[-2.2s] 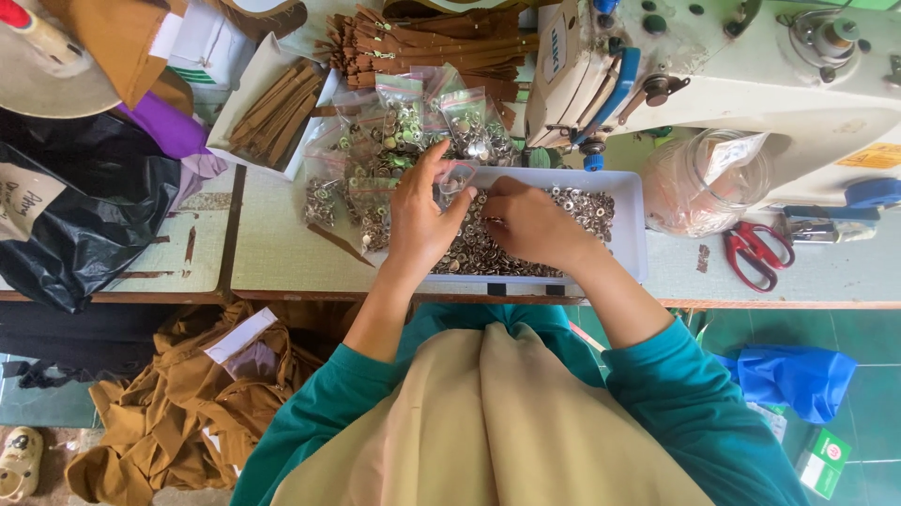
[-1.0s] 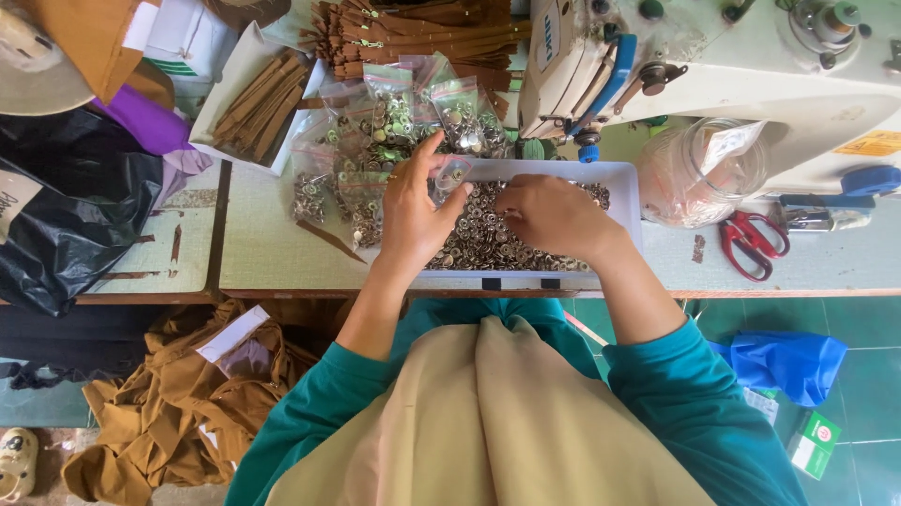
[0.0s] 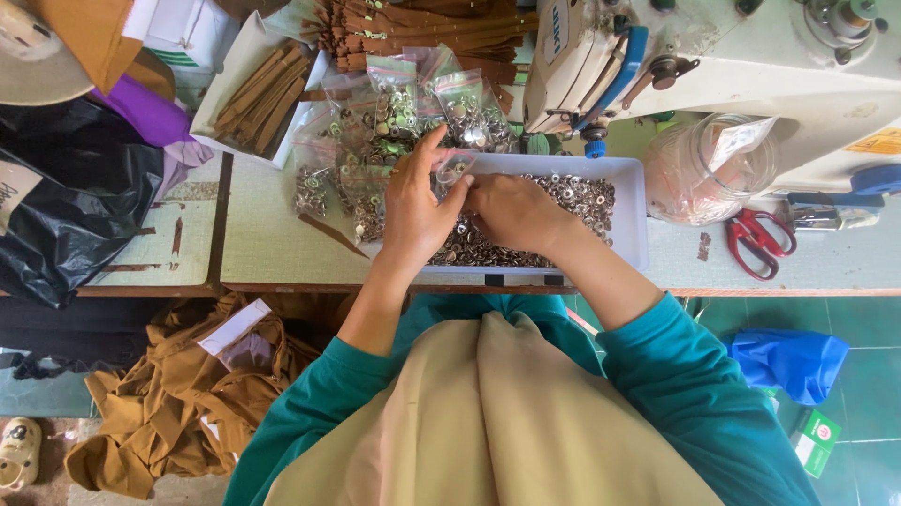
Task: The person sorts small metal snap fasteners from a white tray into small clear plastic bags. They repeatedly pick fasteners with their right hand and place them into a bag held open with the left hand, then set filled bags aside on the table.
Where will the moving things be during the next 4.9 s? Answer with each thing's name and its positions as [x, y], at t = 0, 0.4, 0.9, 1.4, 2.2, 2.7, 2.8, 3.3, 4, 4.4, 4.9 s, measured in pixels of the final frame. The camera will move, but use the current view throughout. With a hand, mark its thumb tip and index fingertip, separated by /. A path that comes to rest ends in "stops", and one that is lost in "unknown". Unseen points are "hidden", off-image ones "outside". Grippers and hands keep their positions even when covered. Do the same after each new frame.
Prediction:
right hand: [478, 213]/[474, 212] [468, 238]/[467, 237] [476, 213]/[464, 207] [473, 209]/[465, 208] [469, 171]/[456, 166] [501, 211]/[493, 194] [479, 213]/[469, 193] [448, 250]/[441, 227] [529, 231]/[523, 211] [546, 213]/[539, 210] [545, 239]/[543, 239]

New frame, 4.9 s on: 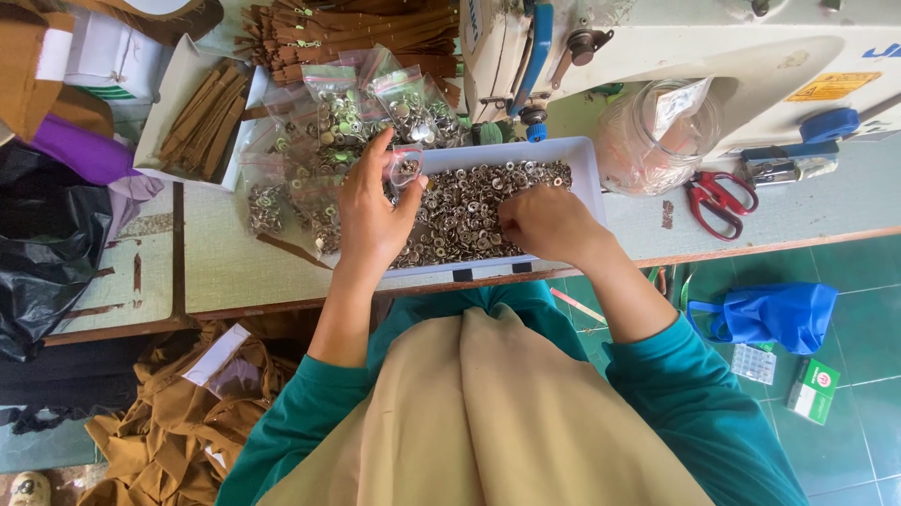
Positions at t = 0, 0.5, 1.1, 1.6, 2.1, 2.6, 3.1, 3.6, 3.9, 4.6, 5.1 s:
small clear zip bag of snap fasteners: [404, 170] [405, 170] [405, 169] [406, 169] [405, 169] [402, 168] [398, 175] [397, 184] [406, 183] [440, 180] [431, 193]
left hand: [421, 176]/[389, 129] [419, 178]/[388, 131] [420, 179]/[389, 133] [421, 180]/[390, 130] [420, 179]/[391, 132] [421, 178]/[390, 131] [420, 185]/[388, 131] [418, 188]/[391, 132] [425, 189]/[400, 133] [438, 197]/[417, 145] [437, 213]/[421, 139]
right hand: [511, 229]/[509, 229] [521, 229]/[514, 230] [508, 231]/[505, 233] [513, 226]/[507, 231] [511, 221]/[502, 229] [500, 233]/[502, 234] [413, 164]/[413, 172] [411, 187]/[413, 195] [424, 186]/[414, 189] [480, 199]/[473, 179] [454, 192]/[445, 192]

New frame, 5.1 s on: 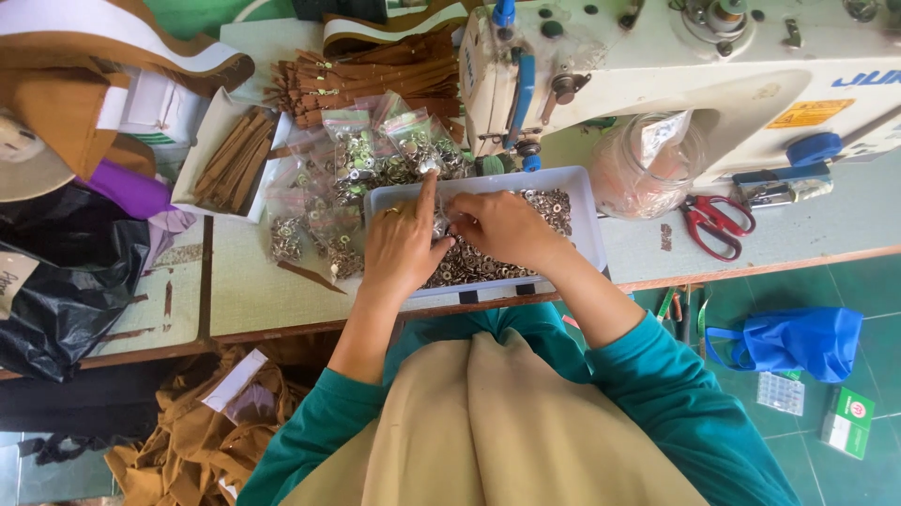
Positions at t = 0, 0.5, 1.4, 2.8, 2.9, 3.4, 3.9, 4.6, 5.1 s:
small clear zip bag of snap fasteners: [441, 222] [467, 236] [476, 240] [472, 246] [469, 244] [462, 205] [368, 113] [378, 146] [378, 146]
small clear zip bag, nearly empty: [662, 136] [662, 136] [662, 136] [662, 136] [662, 136] [662, 136] [662, 136] [676, 130] [611, 176]
left hand: [447, 241]/[430, 174] [446, 225]/[451, 217] [461, 227]/[467, 225] [461, 231]/[460, 234] [457, 229]/[456, 232] [456, 198]/[462, 198] [360, 100]/[341, 82] [459, 239]/[467, 234] [483, 254]/[486, 245]
right hand: [462, 221]/[453, 222] [473, 221]/[467, 209] [478, 225]/[482, 226] [482, 229]/[484, 228] [486, 227]/[485, 228] [486, 221]/[489, 203] [513, 218]/[509, 209] [662, 136]/[688, 118] [631, 185]/[663, 162]

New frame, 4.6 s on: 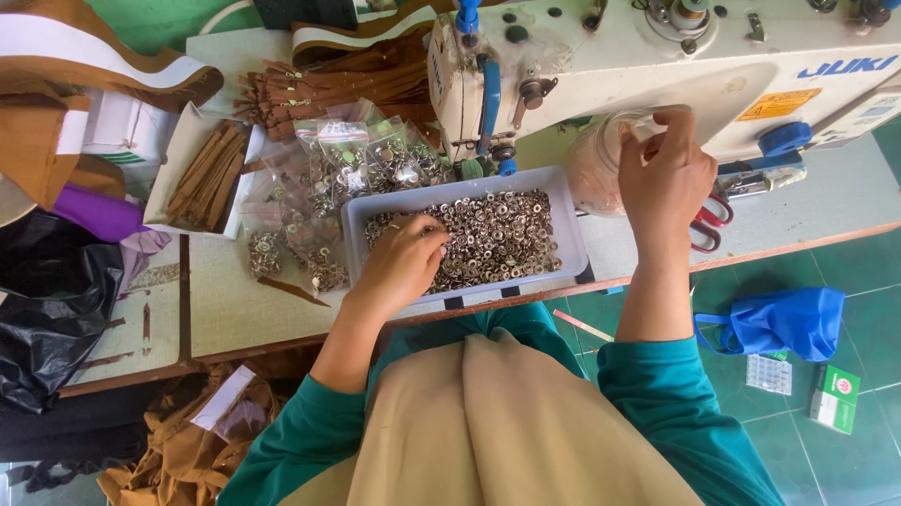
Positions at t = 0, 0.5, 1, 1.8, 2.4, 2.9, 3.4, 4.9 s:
small clear zip bag, nearly empty: [646, 132] [582, 184] [446, 230] [412, 228] [425, 233] [429, 232] [421, 229] [404, 211]
left hand: [438, 250]/[446, 244] [463, 264]/[466, 255] [431, 287]/[410, 208] [415, 225]/[388, 185] [414, 241]/[400, 211] [427, 248]/[434, 232] [426, 238]/[415, 233] [399, 231]/[397, 232]
right hand: [633, 139]/[657, 121] [603, 192]/[632, 169] [472, 221]/[470, 189] [458, 207]/[447, 195] [444, 230]/[449, 202] [438, 230]/[439, 198] [426, 243]/[422, 214] [436, 249]/[413, 239]

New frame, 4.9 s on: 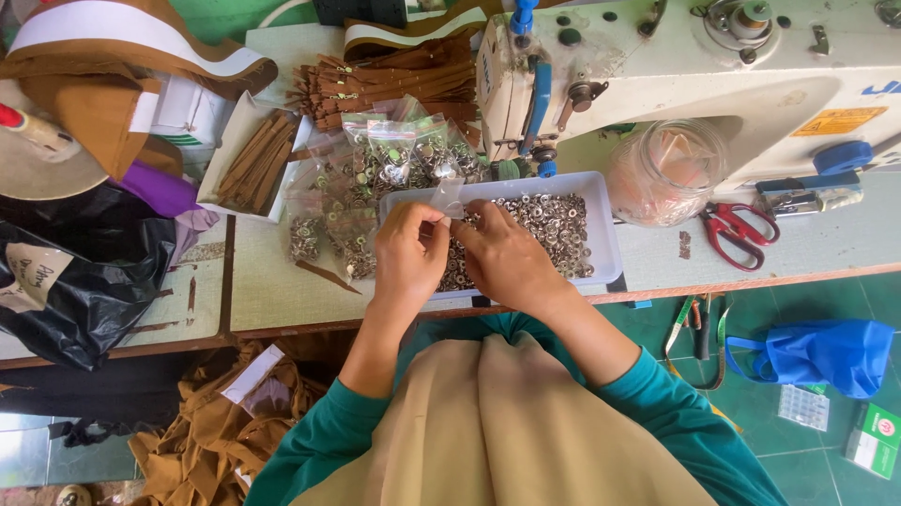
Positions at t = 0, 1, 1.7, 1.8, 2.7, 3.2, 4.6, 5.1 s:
small clear zip bag, nearly empty: [446, 202] [455, 226] [448, 240] [449, 239] [445, 228] stops
left hand: [439, 222]/[437, 222] [437, 237]/[459, 185] [464, 247]/[462, 201] [464, 245]/[460, 199] [468, 232]/[449, 199] [466, 232]/[448, 200] [465, 233]/[446, 197] [462, 243]/[450, 200]
right hand: [474, 242]/[452, 231] [462, 233]/[460, 236] [429, 280]/[438, 241] [438, 275]/[449, 231] [553, 216]/[545, 206] [545, 218]/[544, 216] [489, 229]/[490, 226] [454, 222]/[446, 218]

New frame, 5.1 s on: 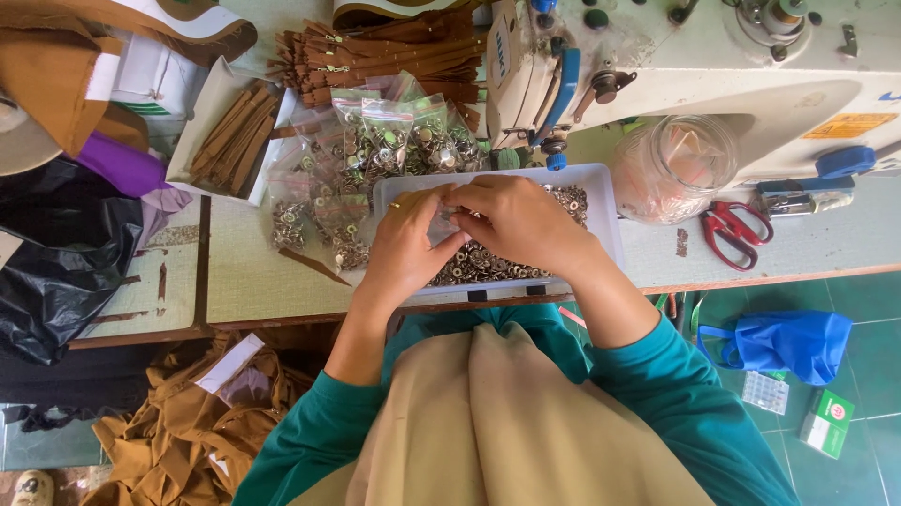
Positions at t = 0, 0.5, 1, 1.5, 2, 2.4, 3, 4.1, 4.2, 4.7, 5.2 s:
small clear zip bag, nearly empty: [443, 224] [443, 212] [442, 210] [445, 213] [439, 206] [435, 202] [435, 201] [417, 194] [418, 193] [435, 197] [433, 199]
left hand: [463, 235]/[451, 189] [465, 224]/[446, 180] [465, 220]/[445, 177] [468, 228]/[448, 177] [462, 215]/[437, 168] [457, 211]/[431, 167] [459, 212]/[433, 168] [443, 200]/[406, 154] [444, 199]/[404, 153] [458, 205]/[440, 161] [457, 206]/[437, 165]
right hand: [457, 214]/[449, 209] [483, 233]/[478, 230] [479, 225]/[465, 235] [489, 201]/[487, 200] [484, 188]/[473, 186] [462, 228]/[465, 223] [465, 226]/[465, 227] [440, 249]/[439, 245] [430, 248]/[440, 231] [462, 237]/[460, 238] [444, 245]/[454, 236]

